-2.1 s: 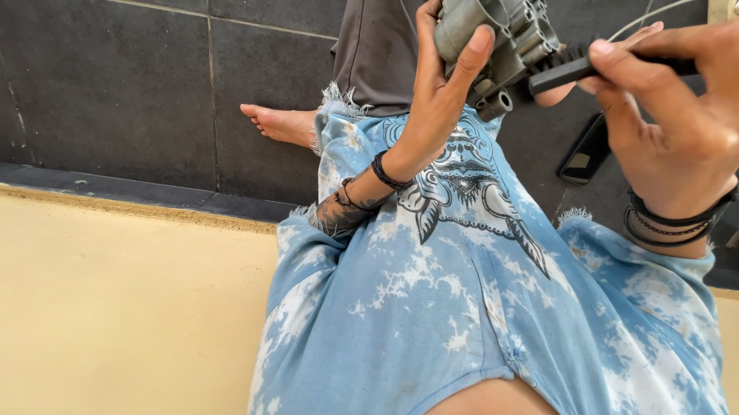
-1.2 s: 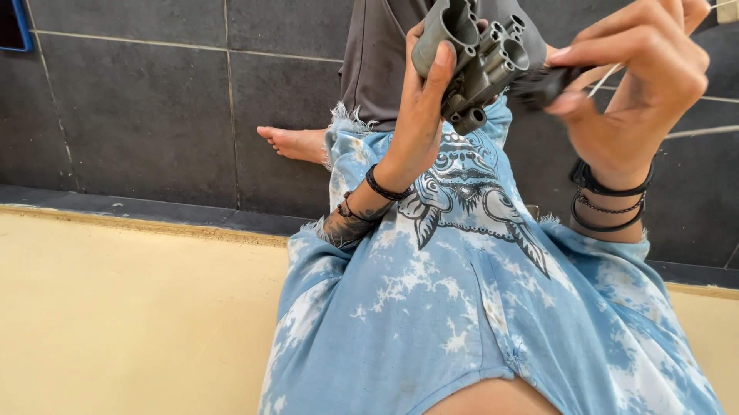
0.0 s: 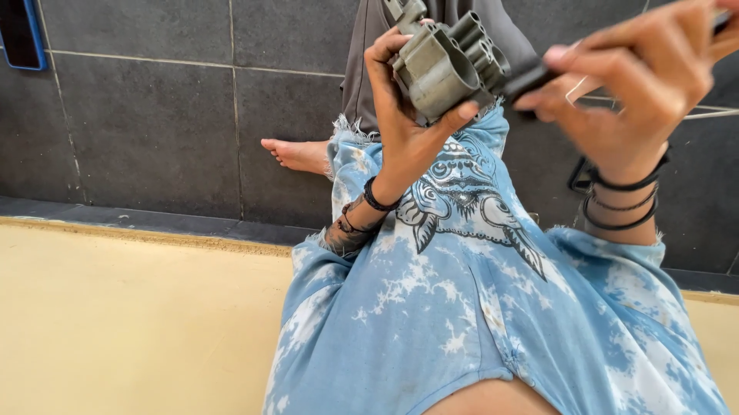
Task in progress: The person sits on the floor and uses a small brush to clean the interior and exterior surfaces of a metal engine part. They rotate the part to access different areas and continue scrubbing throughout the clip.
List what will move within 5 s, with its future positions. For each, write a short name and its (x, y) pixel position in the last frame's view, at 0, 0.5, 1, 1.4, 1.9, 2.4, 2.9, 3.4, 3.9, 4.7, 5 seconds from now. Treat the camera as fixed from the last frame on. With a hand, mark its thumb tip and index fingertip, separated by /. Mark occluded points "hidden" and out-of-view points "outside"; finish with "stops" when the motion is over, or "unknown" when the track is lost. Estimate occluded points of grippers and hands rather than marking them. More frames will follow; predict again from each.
grey metal carburetor body: (449, 67) (464, 75) (470, 93) (468, 86) (470, 95) (464, 97) (463, 91) (467, 75) (470, 85) (465, 82) (458, 82)
small black cleaning brush: (554, 71) (551, 95) (580, 100) (635, 66) (541, 107) (564, 85) (559, 85) (578, 42) (518, 96) (510, 88) (546, 64)
left hand: (470, 107)/(411, 40) (476, 137)/(432, 48) (495, 168)/(448, 75) (464, 153)/(437, 45) (446, 139)/(453, 41) (421, 127)/(453, 37) (417, 113)/(454, 34) (407, 67)/(472, 37) (468, 124)/(417, 62) (417, 62)/(465, 47) (405, 58)/(452, 44)
right hand: (515, 117)/(555, 50) (543, 127)/(563, 68) (525, 143)/(564, 90) (614, 100)/(646, 32) (536, 143)/(544, 79) (561, 119)/(572, 60) (544, 116)/(566, 62) (575, 74)/(583, 50) (517, 108)/(531, 106) (497, 97)/(521, 99) (541, 92)/(545, 75)

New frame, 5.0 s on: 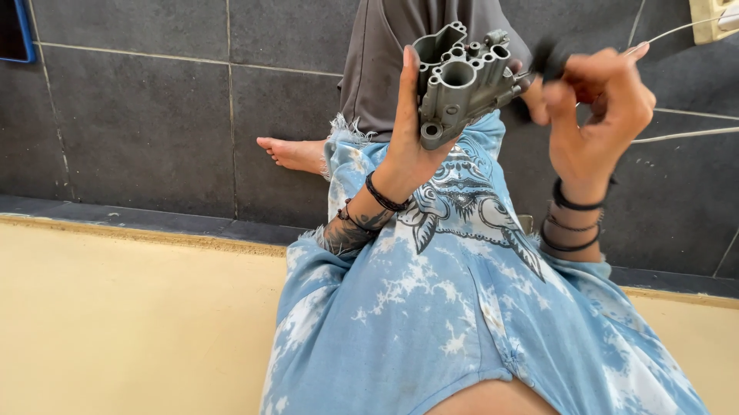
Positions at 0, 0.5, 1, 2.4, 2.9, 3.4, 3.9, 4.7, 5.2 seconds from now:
grey metal carburetor body: (462, 81) (456, 77) (463, 79) (461, 84) (452, 72) (460, 75) (455, 72) (443, 65) (448, 65)
small black cleaning brush: (552, 63) (507, 105) (567, 98) (560, 81) (596, 60) (525, 113) (489, 119) (477, 118) (481, 114)
left hand: (410, 56)/(457, 43) (402, 61)/(447, 33) (413, 63)/(445, 41) (406, 66)/(465, 41) (390, 50)/(482, 33) (407, 48)/(484, 52) (399, 58)/(457, 36) (386, 62)/(424, 25) (394, 60)/(435, 28)
right hand: (547, 92)/(550, 75) (507, 100)/(519, 90) (508, 114)/(513, 95) (551, 81)/(570, 66) (587, 84)/(611, 53) (505, 126)/(513, 98) (487, 127)/(495, 110) (477, 125)/(484, 104) (475, 122)/(481, 103)

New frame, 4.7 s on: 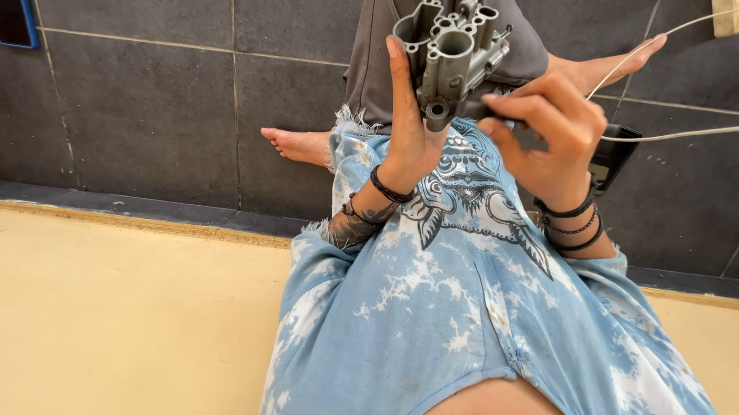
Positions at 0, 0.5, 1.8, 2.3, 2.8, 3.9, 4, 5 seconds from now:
grey metal carburetor body: (450, 55) (456, 56) (465, 53) (474, 7) outside outside outside outside
small black cleaning brush: (485, 111) (489, 107) (522, 70) (585, 6) outside (461, 33) (475, 27) outside
left hand: (391, 52)/(432, 13) (400, 50)/(443, 17) (415, 47)/(462, 35) (414, 60)/(412, 12) outside outside outside outside
right hand: (485, 119)/(492, 97) (482, 116)/(490, 95) (457, 113)/(488, 24) (507, 7)/outside outside (464, 38)/(479, 4) (468, 31)/outside (463, 4)/outside

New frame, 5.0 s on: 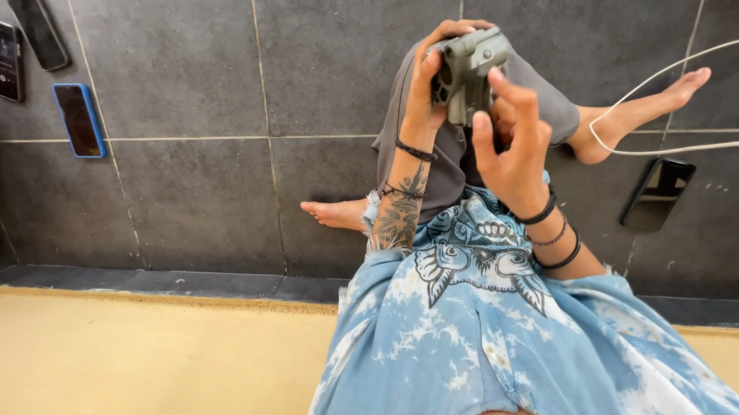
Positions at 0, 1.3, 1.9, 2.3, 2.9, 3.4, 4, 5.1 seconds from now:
grey metal carburetor body: (469, 69) (466, 76) (466, 78) (462, 80) (470, 76) (469, 70) (468, 79) (466, 51)
small black cleaning brush: (483, 106) (484, 82) (484, 84) (487, 76) (474, 117) (476, 111) (507, 65) (507, 114)
left hand: (437, 56)/(474, 38) (444, 63)/(469, 46) (443, 62)/(467, 49) (446, 65)/(470, 50) (445, 64)/(469, 49) (444, 59)/(469, 43) (458, 58)/(474, 45) (446, 35)/(448, 10)
right hand: (482, 111)/(491, 78) (484, 94)/(490, 60) (484, 97)/(489, 62) (486, 91)/(493, 57) (480, 118)/(486, 88) (480, 116)/(487, 86) (503, 77)/(515, 40) (511, 118)/(519, 87)

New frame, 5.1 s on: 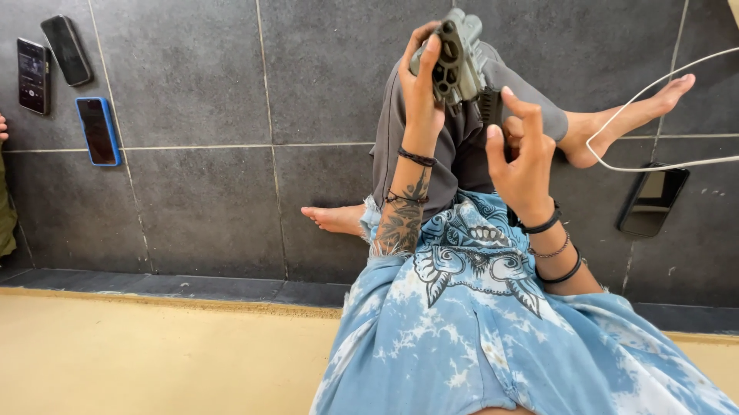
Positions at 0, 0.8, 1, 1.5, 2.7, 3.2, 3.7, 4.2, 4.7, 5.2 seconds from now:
grey metal carburetor body: (455, 60) (456, 80) (460, 106) (436, 110) (432, 120) (436, 105) (455, 106) (455, 108) (448, 119) (428, 117)
small black cleaning brush: (494, 118) (501, 119) (493, 136) (508, 139) (498, 155) (505, 147) (503, 148) (491, 176) (493, 164) (478, 160)
left hand: (436, 45)/(438, 22) (426, 96)/(436, 51) (436, 130)/(435, 66) (393, 110)/(420, 79) (413, 120)/(407, 92) (403, 122)/(416, 102) (421, 116)/(448, 99) (432, 119)/(423, 79) (427, 126)/(417, 87) (409, 124)/(399, 85)
right hand: (498, 121)/(505, 92) (501, 122)/(517, 96) (486, 143)/(509, 114) (500, 143)/(506, 132) (469, 158)/(494, 156) (487, 146)/(501, 145) (508, 157)/(513, 153) (496, 169)/(507, 169) (490, 160)/(503, 165) (478, 159)/(489, 161)

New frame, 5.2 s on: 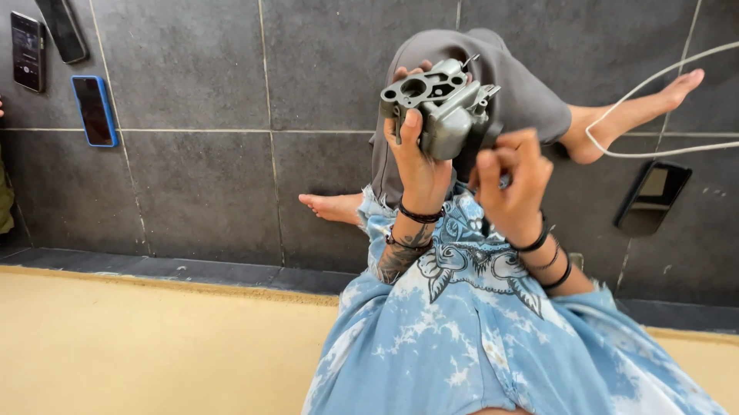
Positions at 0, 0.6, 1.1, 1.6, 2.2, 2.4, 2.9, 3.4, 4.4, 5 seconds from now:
grey metal carburetor body: (436, 108) (430, 116) (428, 119) (424, 134) (419, 146) (429, 148) (435, 152) (439, 151) (456, 135) (432, 114)
small black cleaning brush: (487, 156) (477, 164) (483, 163) (500, 167) (536, 153) (502, 178) (589, 109) (589, 120) (609, 106) (517, 120)
left hand: (416, 115)/(407, 73) (394, 125)/(395, 83) (402, 137)/(400, 90) (395, 169)/(383, 110) (400, 190)/(389, 136) (409, 192)/(402, 139) (400, 185)/(412, 127) (408, 170)/(419, 121) (423, 136)/(434, 99) (383, 107)/(420, 68)
right hand: (487, 155)/(498, 156) (485, 169)/(495, 168) (492, 164)/(504, 169) (487, 165)/(492, 152) (515, 157)/(523, 149) (511, 185)/(511, 162) (510, 153)/(511, 139) (500, 173)/(504, 146) (515, 147)/(528, 132) (503, 145)/(491, 104)

